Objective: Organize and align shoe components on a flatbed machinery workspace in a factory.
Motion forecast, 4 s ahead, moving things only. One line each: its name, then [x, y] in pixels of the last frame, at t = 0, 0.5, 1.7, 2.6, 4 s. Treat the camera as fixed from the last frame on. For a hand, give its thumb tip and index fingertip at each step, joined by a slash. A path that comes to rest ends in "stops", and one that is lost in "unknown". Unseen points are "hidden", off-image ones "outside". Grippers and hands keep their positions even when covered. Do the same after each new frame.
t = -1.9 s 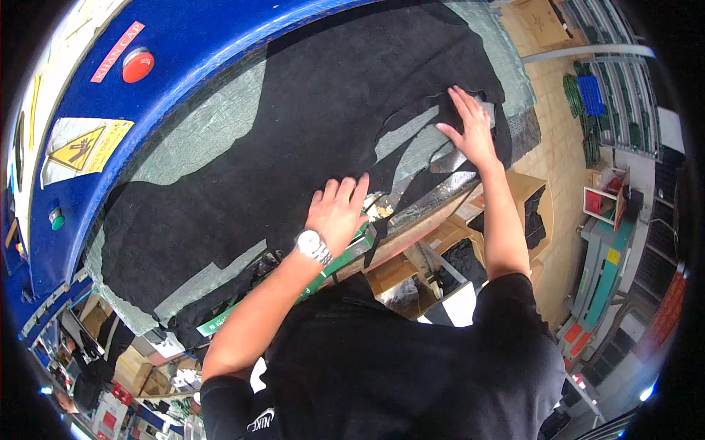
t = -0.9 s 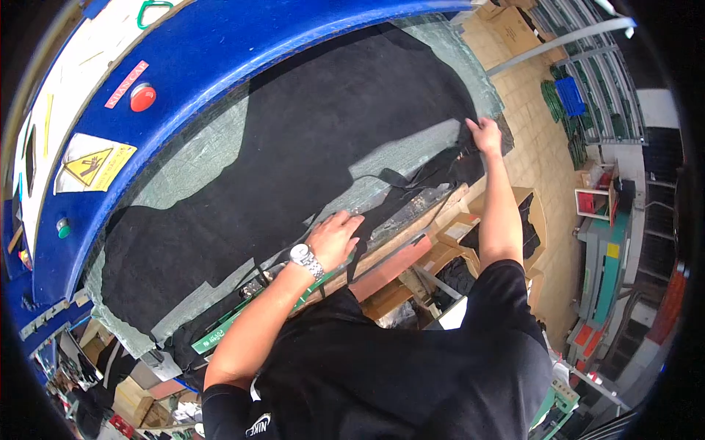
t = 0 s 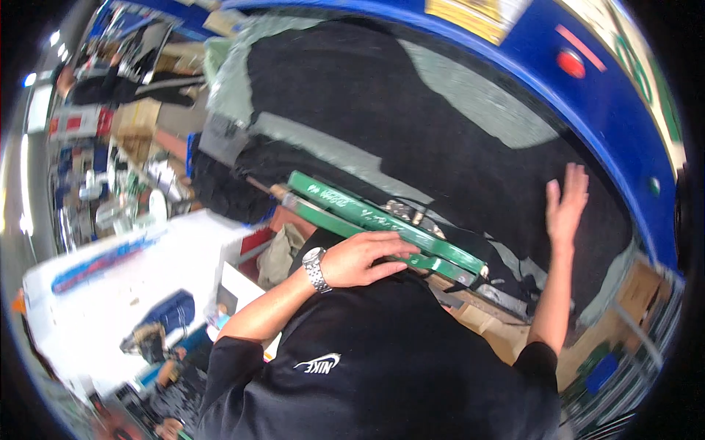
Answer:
left hand: [402, 269]/[417, 251] [315, 253]/[320, 236] [261, 269]/[267, 262] [330, 293]/[338, 292] [325, 285]/[328, 285]
right hand: [553, 183]/[572, 165] [482, 141]/[504, 117] [388, 160]/[406, 168] [344, 188]/[359, 170] [324, 229]/[331, 178]

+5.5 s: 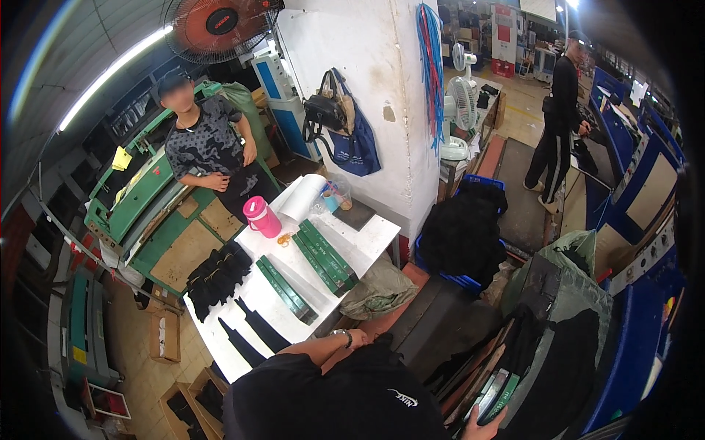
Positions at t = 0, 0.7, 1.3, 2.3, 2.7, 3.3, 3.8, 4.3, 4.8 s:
long green cutting die: [499, 403] [501, 403] [503, 403] [509, 399] [514, 398] [527, 399] [554, 386] [552, 381] [532, 412]
left hand: [366, 345]/[366, 344] [369, 346]/[368, 345] [366, 347]/[366, 348] [368, 347]/[366, 346] [367, 347]/[366, 346] [369, 348]/[368, 349] [367, 345]/[368, 347] [355, 338]/[357, 338] [352, 313]/[350, 315]
right hand: [481, 404]/[511, 401] [497, 409]/[505, 407] [500, 409]/[504, 407] [507, 408]/[507, 407] [514, 408]/[514, 408] [527, 407]/[527, 409] [546, 408]/[554, 402] [536, 402]/[543, 399] outside

